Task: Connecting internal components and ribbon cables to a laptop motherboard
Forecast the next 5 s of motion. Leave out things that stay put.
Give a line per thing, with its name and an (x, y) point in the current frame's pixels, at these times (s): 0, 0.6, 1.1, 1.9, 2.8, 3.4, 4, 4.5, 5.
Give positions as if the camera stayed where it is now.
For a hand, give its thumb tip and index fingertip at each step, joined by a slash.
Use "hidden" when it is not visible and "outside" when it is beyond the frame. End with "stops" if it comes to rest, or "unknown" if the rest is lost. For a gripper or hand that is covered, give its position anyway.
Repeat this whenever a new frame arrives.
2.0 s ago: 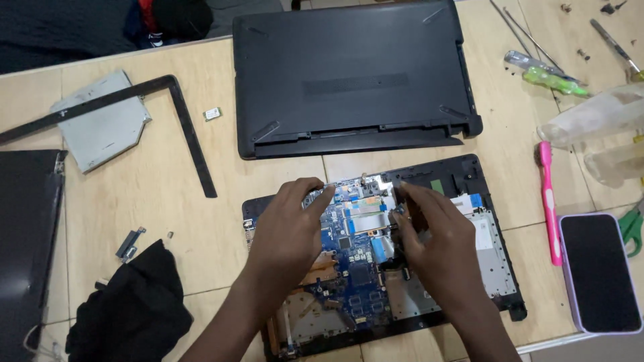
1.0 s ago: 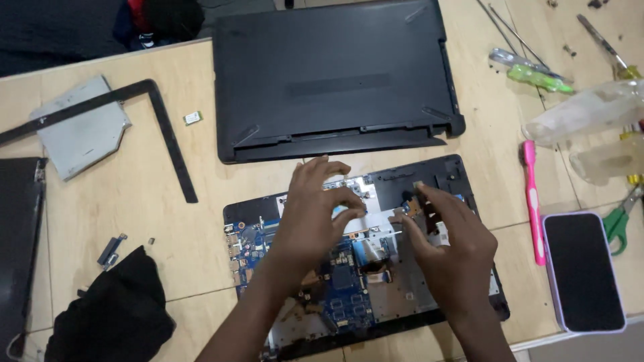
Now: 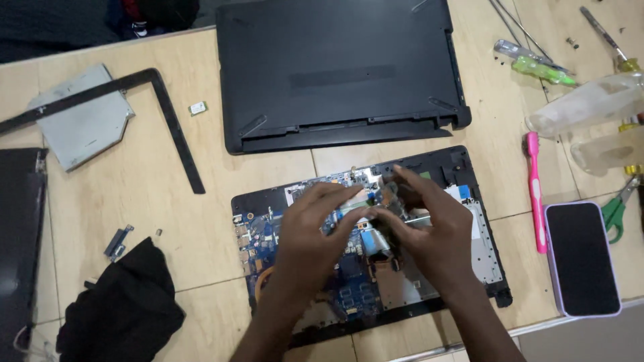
small blue circuit board: (388, 195) (377, 200) (380, 195) (384, 155) (390, 180) (392, 189) (392, 201) (440, 217) (404, 189)
left hand: (367, 209)/(362, 188) (358, 191)/(365, 181) (367, 214)/(379, 170) (372, 171)/(363, 137) (374, 190)/(373, 155) (375, 201)/(378, 169) (372, 206)/(385, 174) (318, 208)/(319, 192) (383, 196)/(383, 190)
right hand: (375, 210)/(396, 168) (404, 207)/(394, 196) (391, 218)/(406, 197) (403, 187)/(411, 168) (415, 205)/(424, 173) (407, 211)/(420, 178) (393, 220)/(405, 189) (447, 231)/(448, 203) (412, 209)/(422, 169)

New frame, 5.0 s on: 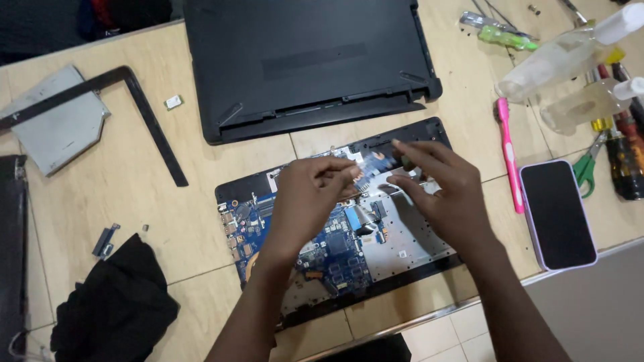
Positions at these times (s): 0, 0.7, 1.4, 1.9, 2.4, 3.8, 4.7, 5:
small blue circuit board: (378, 162) (372, 179) (374, 181) (374, 171) (366, 177) (362, 174) (391, 169) (356, 173)
left hand: (359, 170)/(360, 165) (318, 184)/(317, 168) (228, 251)/(225, 239) (223, 249)/(218, 238) (222, 247)/(217, 236) (253, 236)/(235, 224) (344, 200)/(334, 182) (342, 186)/(335, 170)
right hand: (389, 181)/(394, 141) (371, 207)/(382, 156) (382, 205)/(378, 153) (386, 199)/(370, 145) (377, 204)/(359, 153) (375, 200)/(357, 149) (397, 197)/(397, 144) (365, 201)/(361, 145)

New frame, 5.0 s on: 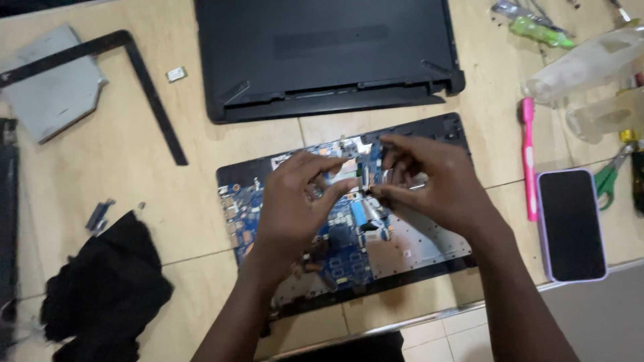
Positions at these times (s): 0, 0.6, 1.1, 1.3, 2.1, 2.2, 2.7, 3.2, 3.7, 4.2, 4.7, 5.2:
small blue circuit board: (370, 167) (354, 180) (388, 177) (389, 176) (379, 171) stops
left hand: (355, 181)/(348, 162) (350, 173)/(358, 160) (361, 233)/(353, 203) (365, 228)/(356, 203) (365, 226)/(355, 197) (367, 225)/(354, 198) (348, 221)/(354, 220) (346, 227)/(353, 221) (350, 228)/(358, 217) stops
right hand: (377, 196)/(378, 138) (362, 194)/(358, 162) (395, 192)/(405, 173) (398, 190)/(403, 173) (375, 228)/(371, 203) (378, 228)/(372, 203) (375, 220)/(377, 198) (374, 224)/(366, 195) (371, 223)/(360, 204) (374, 224)/(368, 217) (374, 230)/(362, 222) (378, 230)/(359, 216)

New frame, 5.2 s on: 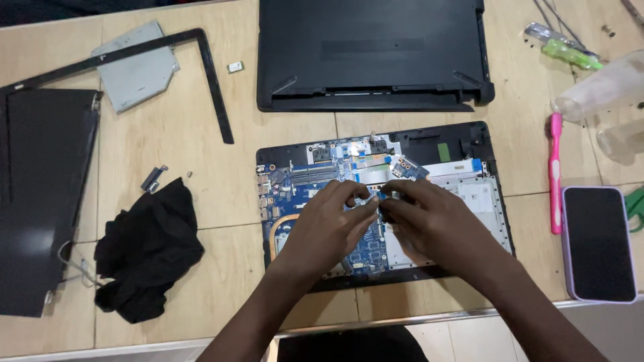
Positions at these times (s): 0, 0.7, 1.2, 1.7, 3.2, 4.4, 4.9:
right hand: (398, 220)/(381, 204) (394, 215)/(390, 189) (391, 216)/(385, 191) stops

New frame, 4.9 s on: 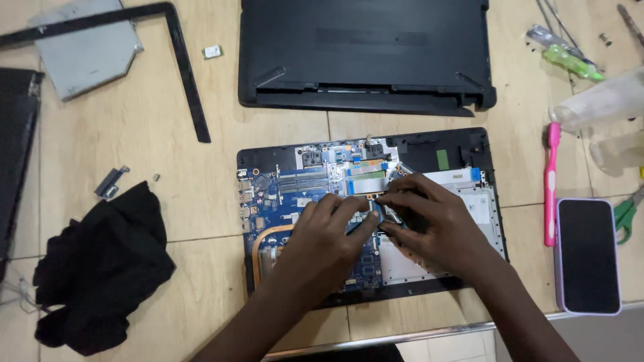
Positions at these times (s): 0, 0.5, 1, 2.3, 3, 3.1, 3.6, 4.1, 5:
small blue circuit board: (401, 172) (401, 172) (401, 172) (419, 179) (493, 173) (492, 173) (501, 173) (504, 161) (488, 157)
long white ribbon cable with blue tip: (449, 177) (449, 177) (449, 177) (449, 177) (463, 181) (461, 181) stops
left hand: (364, 232)/(373, 210) (350, 246)/(372, 210) (346, 257)/(381, 223) (242, 273)/(235, 263) (467, 200)/(470, 167) (465, 196)/(467, 169) (460, 189)/(467, 168) (485, 177)/(482, 138) (481, 143)/(496, 128)
right hand: (383, 228)/(379, 198) (404, 224)/(408, 195) (421, 246)/(419, 228) (431, 194)/(435, 184) (507, 187)/(508, 172) (507, 185)/(509, 169) (510, 182)/(520, 147) (512, 168)/(545, 154) (508, 172)/(511, 165)

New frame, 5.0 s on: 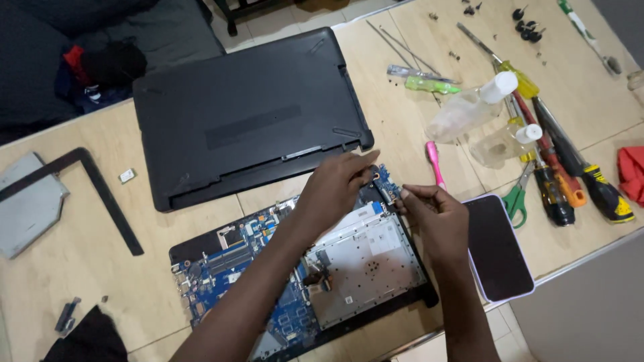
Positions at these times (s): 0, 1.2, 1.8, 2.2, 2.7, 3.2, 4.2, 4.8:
long white ribbon cable with blue tip: (358, 214) (365, 211) (365, 213) (365, 212) (367, 212) stops
left hand: (369, 179)/(379, 162) (387, 215)/(372, 182) (386, 220)/(373, 186) (388, 214)/(374, 184) (387, 215)/(376, 189) (385, 219)/(373, 191) (378, 219)/(375, 194) (372, 218)/(372, 200)
right hand: (403, 194)/(407, 187) (398, 214)/(393, 195) (399, 210)/(395, 198) (400, 209)/(398, 197) (401, 210)/(398, 200) (397, 216)/(386, 180) (387, 219)/(384, 195) (389, 224)/(382, 203)

